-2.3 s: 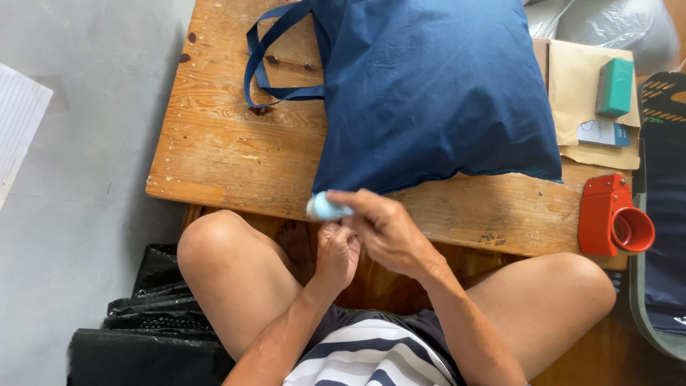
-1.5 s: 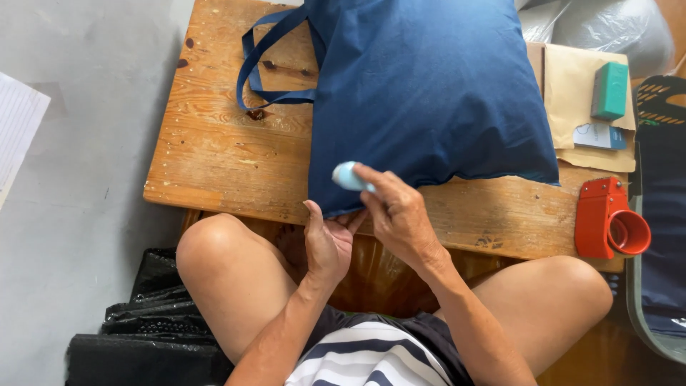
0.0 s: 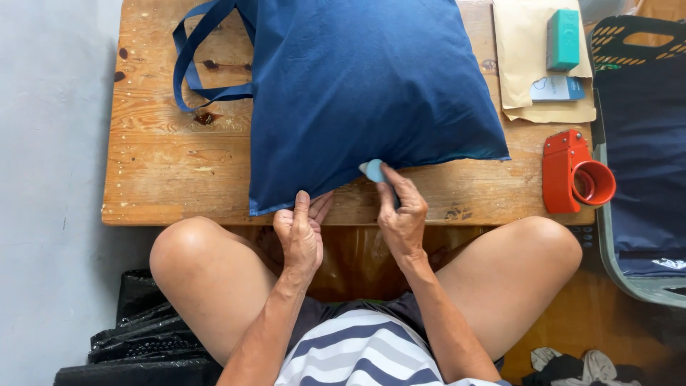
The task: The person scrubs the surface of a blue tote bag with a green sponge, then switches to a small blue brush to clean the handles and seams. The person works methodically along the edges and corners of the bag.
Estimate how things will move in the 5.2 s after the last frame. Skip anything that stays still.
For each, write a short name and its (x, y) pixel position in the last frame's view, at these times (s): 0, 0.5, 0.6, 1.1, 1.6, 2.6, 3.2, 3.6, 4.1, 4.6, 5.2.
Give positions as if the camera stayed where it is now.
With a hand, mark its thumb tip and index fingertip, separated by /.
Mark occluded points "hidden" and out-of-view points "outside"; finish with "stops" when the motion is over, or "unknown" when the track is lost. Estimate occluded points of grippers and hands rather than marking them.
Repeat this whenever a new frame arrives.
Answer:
blue tote bag: (367, 84) (373, 81) (369, 83) (367, 81) (370, 79) (366, 66) (354, 67) (352, 69) (351, 70) (346, 71) (353, 65)
small light blue brush: (379, 175) (393, 173) (393, 171) (437, 170) (430, 168) (437, 167) (377, 188) (448, 178) (428, 184) (415, 188) (474, 186)
left hand: (303, 191)/(317, 200) (329, 183)/(345, 189) (331, 183)/(349, 186) (320, 181)/(337, 190) (345, 173)/(361, 184) (374, 157)/(382, 163) (358, 171)/(372, 172) (366, 168)/(379, 168) (381, 169)/(398, 174) (393, 174)/(400, 174) (418, 164)/(437, 171)
right hand: (381, 182)/(380, 162) (395, 184)/(398, 162) (395, 181)/(400, 160) (436, 183)/(446, 162) (428, 179)/(438, 158) (435, 177)/(445, 155) (372, 196)/(373, 175) (446, 190)/(456, 169) (424, 192)/(431, 172) (412, 196)/(417, 176) (469, 195)/(481, 177)

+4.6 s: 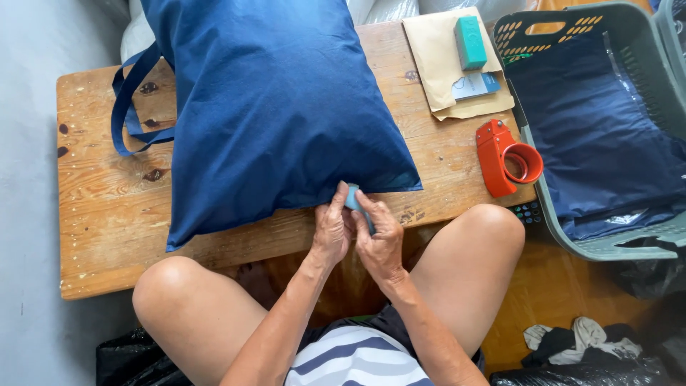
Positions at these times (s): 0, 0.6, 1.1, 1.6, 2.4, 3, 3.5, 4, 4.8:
blue tote bag: (277, 107) (274, 103) (270, 98) (271, 97) (293, 116) (305, 77) (323, 102) (313, 101) (323, 102)
small light blue brush: (356, 203) (410, 190) (429, 185) (420, 189) (429, 193) (317, 174) (302, 223) (295, 236) (287, 243)
left hand: (342, 192)/(350, 191) (357, 179)/(377, 182) (383, 175)/(395, 172) (378, 180)/(388, 186) (233, 173)/(178, 164) (220, 103)/(202, 109) (260, 243)/(266, 246) (264, 249)/(270, 250) (267, 253)/(268, 248)
right hand: (355, 211)/(355, 191) (408, 198)/(414, 180) (427, 194)/(436, 177) (424, 198)/(428, 181) (404, 199)/(425, 180) (282, 180)/(322, 168) (309, 233)/(306, 218) (301, 245)/(298, 230) (292, 249)/(288, 238)

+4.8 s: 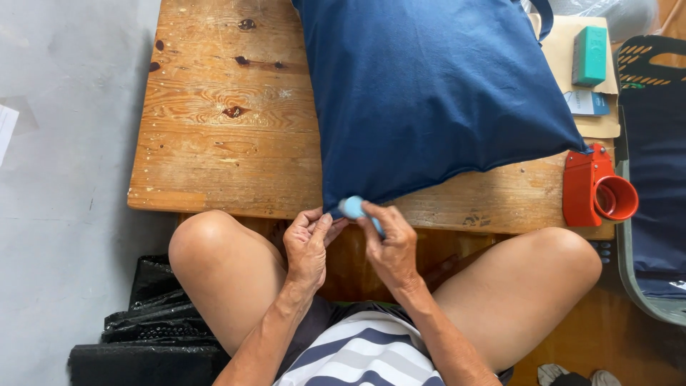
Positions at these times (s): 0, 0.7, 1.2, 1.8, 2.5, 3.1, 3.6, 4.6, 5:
blue tote bag: (431, 77) (427, 73) (428, 71) (423, 79) (422, 80) (415, 81) (417, 82) (408, 82) (405, 77)
small light blue brush: (358, 210) (398, 193) (422, 190) (385, 203) (444, 186) (397, 197) (404, 198) (485, 192) (505, 195)
left hand: (328, 215)/(330, 210) (342, 204)/(339, 206) (345, 204)/(341, 207) (360, 199)/(373, 198) (371, 193)/(390, 197) (378, 183)/(395, 187) (382, 187)/(398, 191) (404, 184)/(422, 187) (426, 184)/(444, 187)
right hand: (360, 218)/(361, 206) (400, 202)/(402, 191) (422, 198)/(427, 186) (387, 211)/(390, 199) (443, 196)/(449, 184) (393, 206)/(398, 193) (401, 206)/(407, 191) (480, 198)/(491, 186) (499, 202)/(512, 190)

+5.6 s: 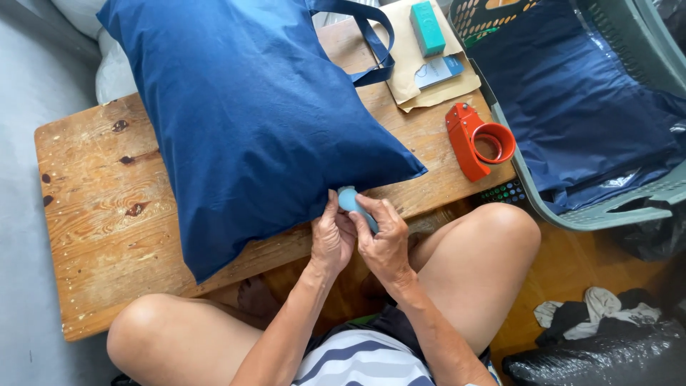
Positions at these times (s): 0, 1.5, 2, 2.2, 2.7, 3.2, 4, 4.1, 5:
blue tote bag: (249, 118) (245, 110) (247, 109) (246, 109) (243, 121) (246, 96) (248, 103) (252, 101) (255, 112)
small light blue brush: (352, 204) (419, 179) (434, 171) (420, 183) (429, 165) (340, 105) (219, 196) (225, 198) (243, 207)
left hand: (331, 194)/(346, 191) (381, 175)/(397, 169) (376, 181)/(391, 175) (374, 184)/(387, 184) (215, 275)/(211, 269) (154, 177)/(105, 172) (256, 217)/(243, 206) (257, 217)/(243, 204) (267, 222)/(252, 204)
right hand: (350, 211)/(354, 197) (416, 184)/(423, 174) (437, 176)/(441, 165) (418, 188)/(422, 179) (410, 177)/(436, 156) (332, 122)/(340, 89) (236, 200)/(219, 196) (242, 201)/(224, 196) (259, 212)/(246, 208)

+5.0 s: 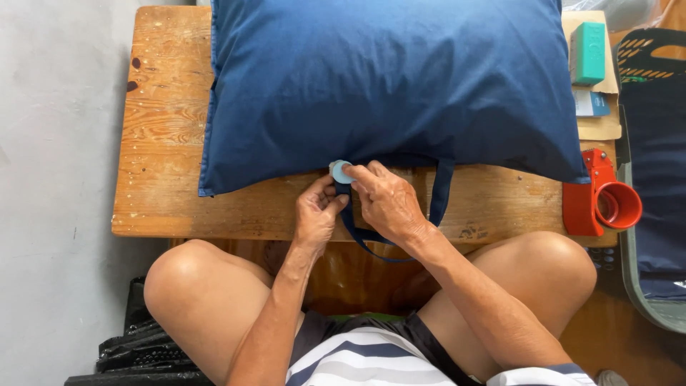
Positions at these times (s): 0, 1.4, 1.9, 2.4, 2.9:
blue tote bag: (388, 77) (383, 74) (383, 72) (380, 62) (378, 56)
small light blue brush: (343, 173) (343, 192) (353, 180) (349, 204) (371, 132)
left hand: (351, 194)/(342, 171) (336, 209)/(341, 176) (343, 196)/(346, 183) (332, 178)/(340, 173) (343, 145)/(346, 134)
right hand: (356, 184)/(346, 175) (354, 202)/(339, 187) (367, 191)/(355, 174) (357, 212)/(345, 195) (382, 140)/(391, 122)

